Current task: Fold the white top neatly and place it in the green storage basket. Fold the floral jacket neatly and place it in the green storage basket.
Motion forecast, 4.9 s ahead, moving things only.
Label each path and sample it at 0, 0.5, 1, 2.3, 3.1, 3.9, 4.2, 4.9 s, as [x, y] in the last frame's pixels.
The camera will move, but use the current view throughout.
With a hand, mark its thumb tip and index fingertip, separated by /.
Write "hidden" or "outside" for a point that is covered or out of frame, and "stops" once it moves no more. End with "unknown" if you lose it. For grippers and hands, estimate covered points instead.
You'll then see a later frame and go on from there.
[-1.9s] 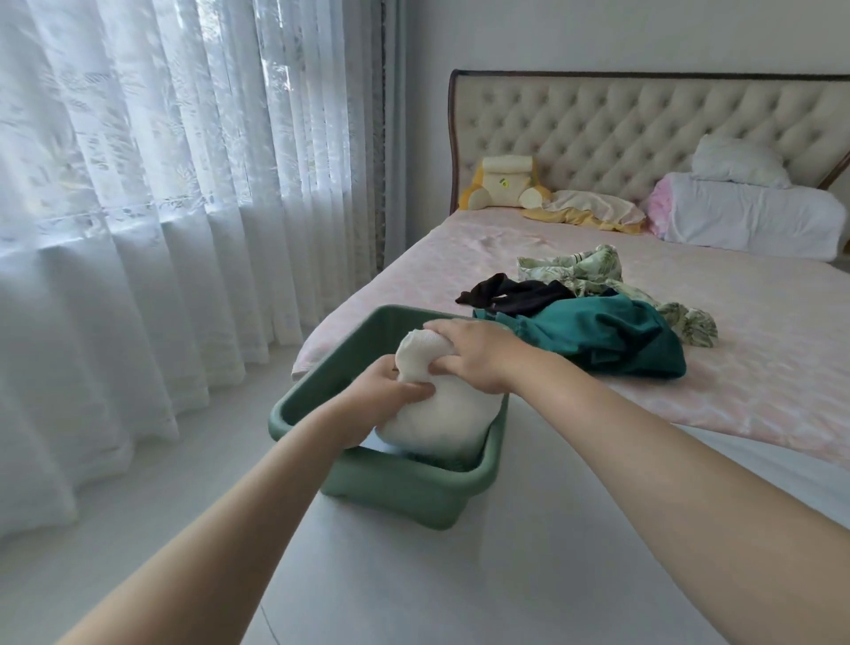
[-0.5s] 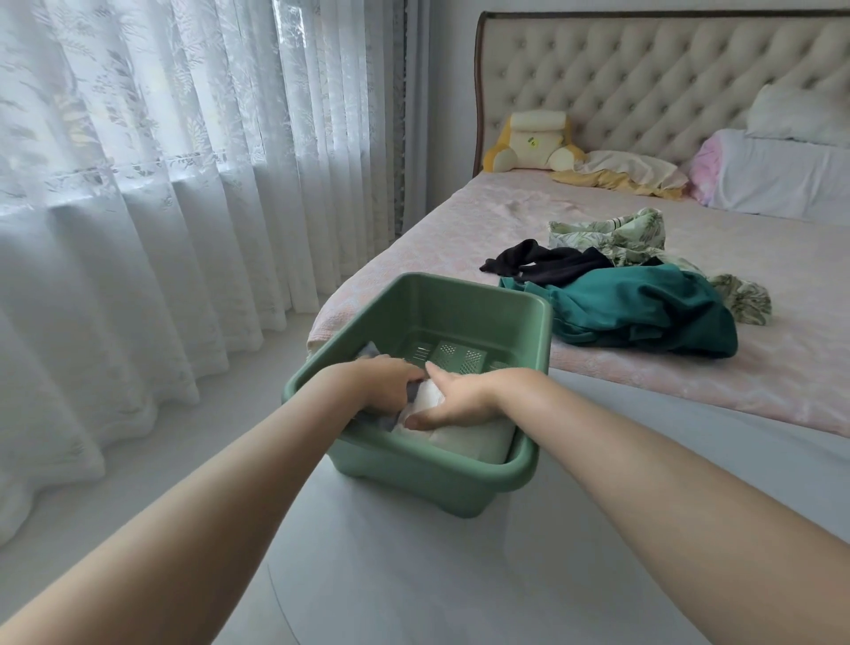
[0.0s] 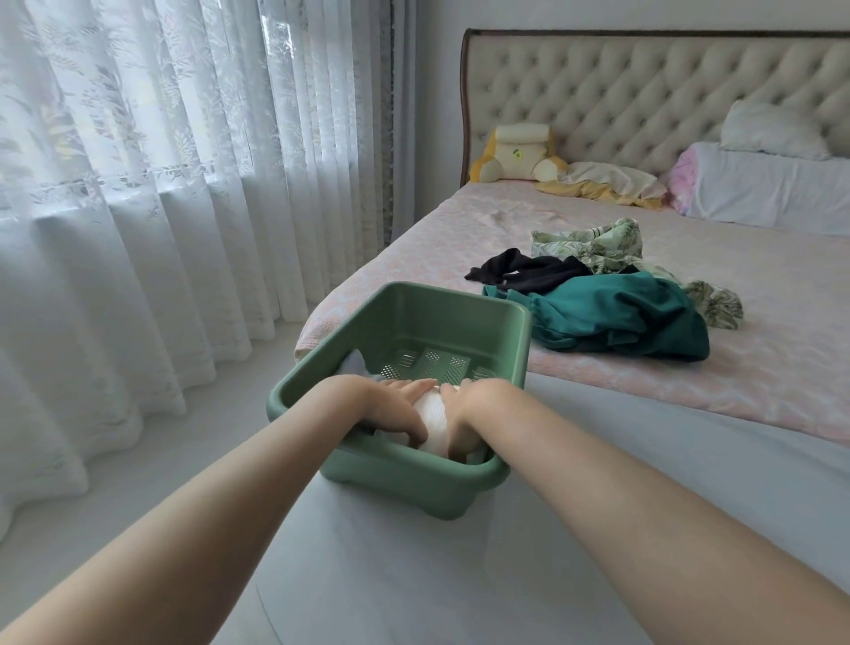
green floral jacket: [614, 255] [614, 255] [614, 255] [613, 261] [665, 285] [694, 486] [678, 476] [649, 550]
left hand: [415, 441]/[434, 380] [430, 397]/[440, 389] [565, 286]/[583, 285] [560, 289]/[559, 269] [619, 319]/[615, 319] [587, 512]/[638, 559] [659, 529]/[670, 508] [624, 527]/[641, 473]
right hand: [453, 457]/[445, 381] [455, 399]/[453, 401] [618, 332]/[604, 308] [594, 287]/[586, 271] [650, 342]/[646, 306] [724, 535]/[697, 532] [738, 565]/[704, 523] [771, 557]/[705, 491]

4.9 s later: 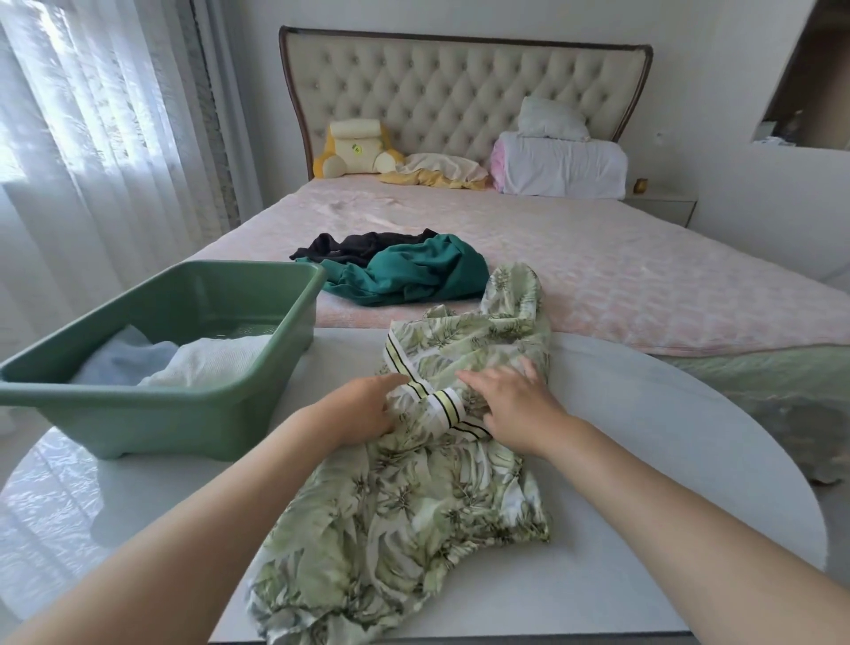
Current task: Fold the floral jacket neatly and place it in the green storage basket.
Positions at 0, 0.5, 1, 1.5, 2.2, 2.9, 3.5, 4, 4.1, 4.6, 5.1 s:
green floral jacket: [432, 439] [434, 490] [414, 472] [419, 499] [404, 441] [415, 468] [424, 468] [438, 430] [436, 407] [433, 399] [422, 398]
left hand: [393, 419]/[410, 375] [420, 402]/[425, 390] [376, 361]/[380, 342] [383, 412]/[368, 395] [367, 288]/[357, 292] [434, 410]/[423, 425] [395, 360]/[394, 347] [410, 312]/[426, 317] [380, 289]/[395, 288] [436, 327]/[432, 309] [396, 298]/[411, 280]
right hand: [498, 409]/[456, 376] [464, 375]/[456, 386] [510, 353]/[490, 358] [497, 421]/[523, 441] [534, 337]/[521, 345] [568, 377]/[553, 370] [558, 418]/[508, 380] [562, 318]/[560, 334] [537, 289]/[534, 311] [459, 300]/[443, 287] [477, 327]/[475, 294]

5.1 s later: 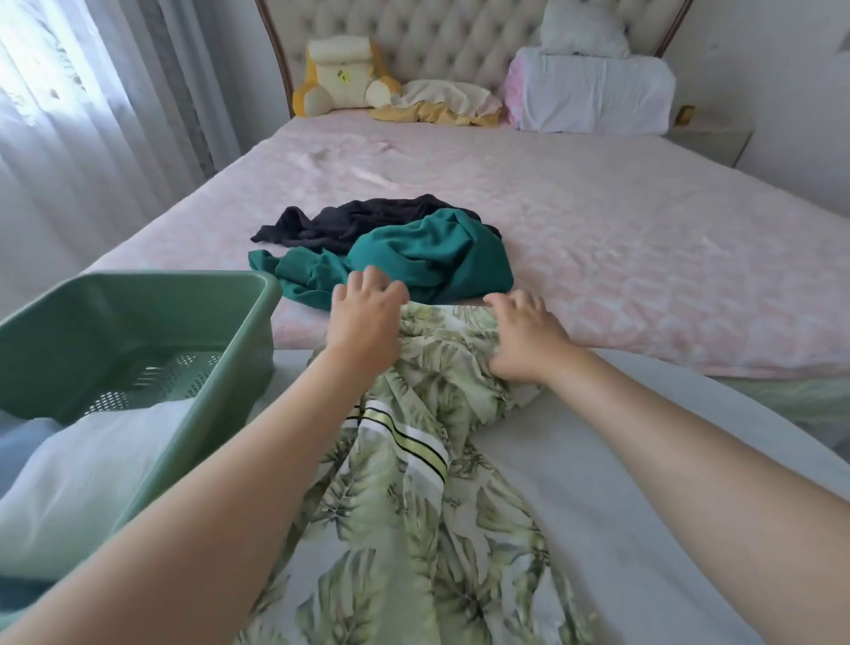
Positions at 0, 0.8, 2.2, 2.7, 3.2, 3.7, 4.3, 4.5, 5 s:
green floral jacket: [418, 479] [461, 627] [504, 640] [485, 593] [504, 585] [506, 614] outside outside outside
left hand: [380, 324]/[401, 294] [371, 416]/[379, 369] [386, 495]/[362, 460] [419, 448]/[390, 404] [457, 457]/[467, 407] [329, 496]/[323, 478] [409, 568]/[403, 457] [387, 519]/[415, 505] [545, 535]/[554, 473]
right hand: [496, 357]/[492, 306] [679, 574]/[682, 574] [693, 478]/[664, 478] [529, 458]/[503, 402] [625, 434]/[625, 396] [569, 452]/[523, 385] [466, 485]/[444, 473] [543, 509]/[497, 456] [659, 513]/[639, 547]

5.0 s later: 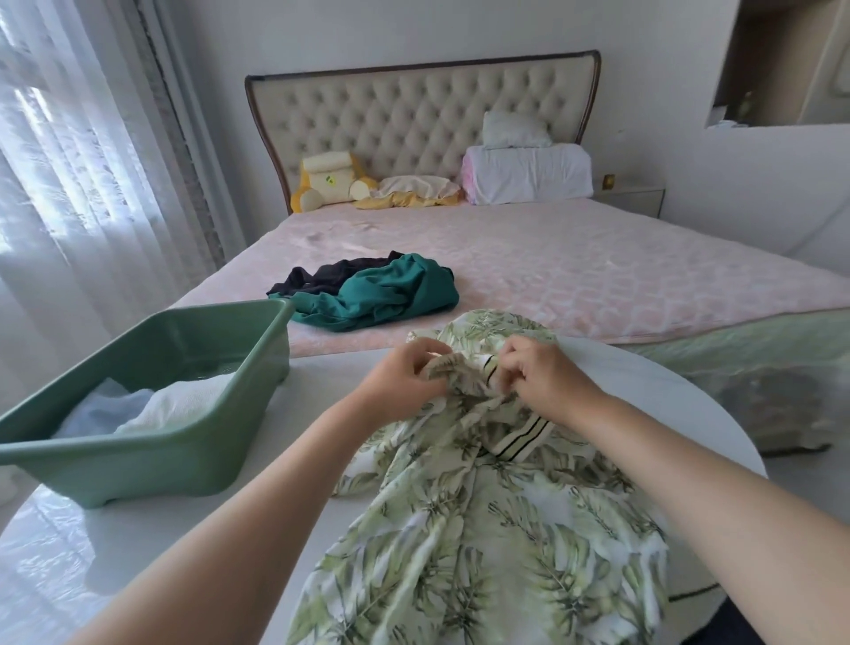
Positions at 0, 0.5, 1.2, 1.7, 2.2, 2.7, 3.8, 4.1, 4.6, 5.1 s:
green floral jacket: [485, 492] [498, 491] [516, 490] [438, 496] [433, 482] [502, 471] [498, 470] [397, 469] [442, 472] [465, 481]
left hand: [448, 383]/[452, 354] [481, 384]/[486, 378] [457, 424]/[485, 382] [334, 428]/[335, 436] [344, 404]/[359, 372] [425, 352]/[417, 358] [376, 365]/[382, 368] [310, 316]/[307, 304] [377, 367]/[362, 355] [364, 354]/[371, 362]
right hand: [518, 375]/[504, 391] [463, 400]/[475, 328] [494, 441]/[508, 381] [377, 459]/[376, 410] [431, 392]/[403, 401] [520, 374]/[510, 362] [445, 408]/[427, 358] [387, 403]/[382, 354] [489, 372]/[486, 379] [412, 347]/[422, 334]

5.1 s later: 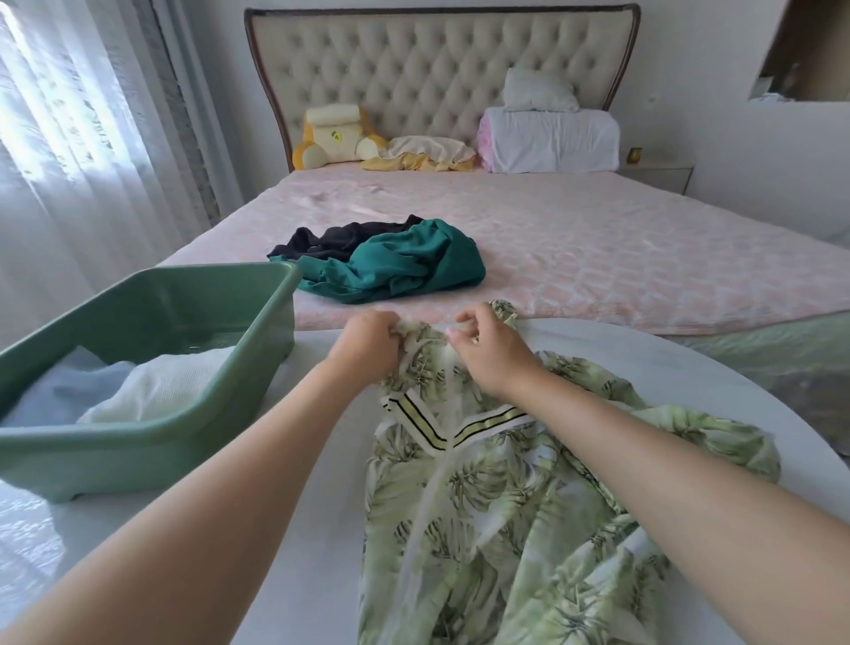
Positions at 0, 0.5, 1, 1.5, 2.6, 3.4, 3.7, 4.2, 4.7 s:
green floral jacket: [505, 492] [505, 477] [503, 479] [528, 475] [505, 487] [482, 470] [479, 469] [467, 478] [448, 430]
left hand: [386, 334]/[394, 345] [406, 331]/[419, 274] [433, 337]/[419, 355] [440, 372]/[466, 358] [349, 344]/[359, 334] [362, 358]/[362, 363] [439, 385]/[441, 375] [420, 344]/[427, 326] [348, 285]/[344, 275]
right hand: [446, 331]/[457, 314] [545, 307]/[537, 291] [471, 368]/[453, 311] [525, 358]/[485, 338] [525, 350]/[524, 339] [472, 395]/[492, 356] [514, 369]/[524, 356] [492, 332]/[485, 296] [455, 264]/[454, 232]

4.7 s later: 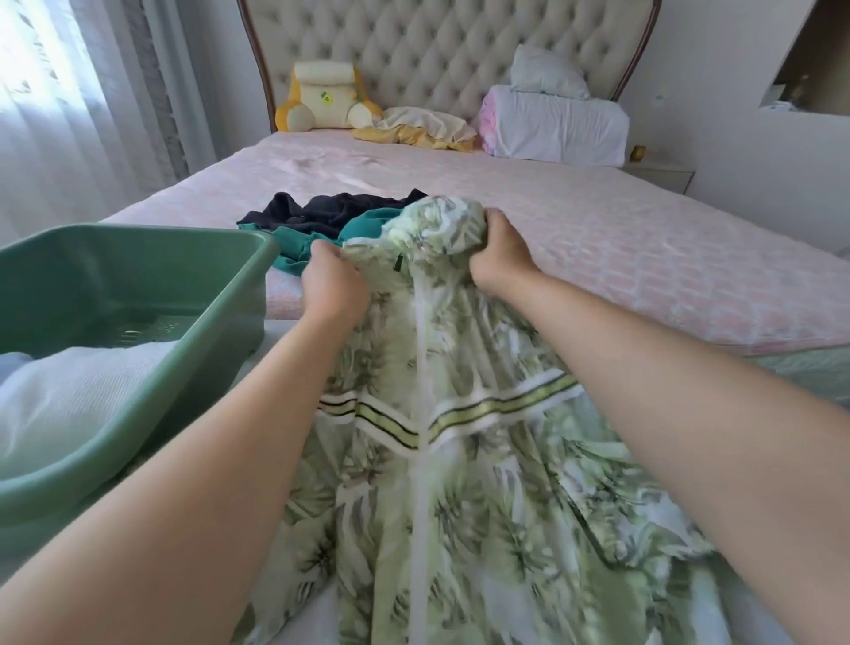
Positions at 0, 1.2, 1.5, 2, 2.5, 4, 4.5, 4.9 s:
green floral jacket: [452, 459] [463, 445] [460, 437] [495, 482] [524, 482] [532, 522] [527, 551] [508, 585]
left hand: [337, 268]/[332, 255] [426, 352]/[399, 314] [419, 338]/[384, 310] [373, 385]/[385, 385] [284, 439]/[310, 426] [312, 620]/[385, 605] outside outside
right hand: [475, 254]/[475, 212] [480, 333]/[486, 305] [495, 323]/[501, 315] [411, 424]/[411, 412] [504, 514]/[501, 427] outside/[440, 587] outside outside

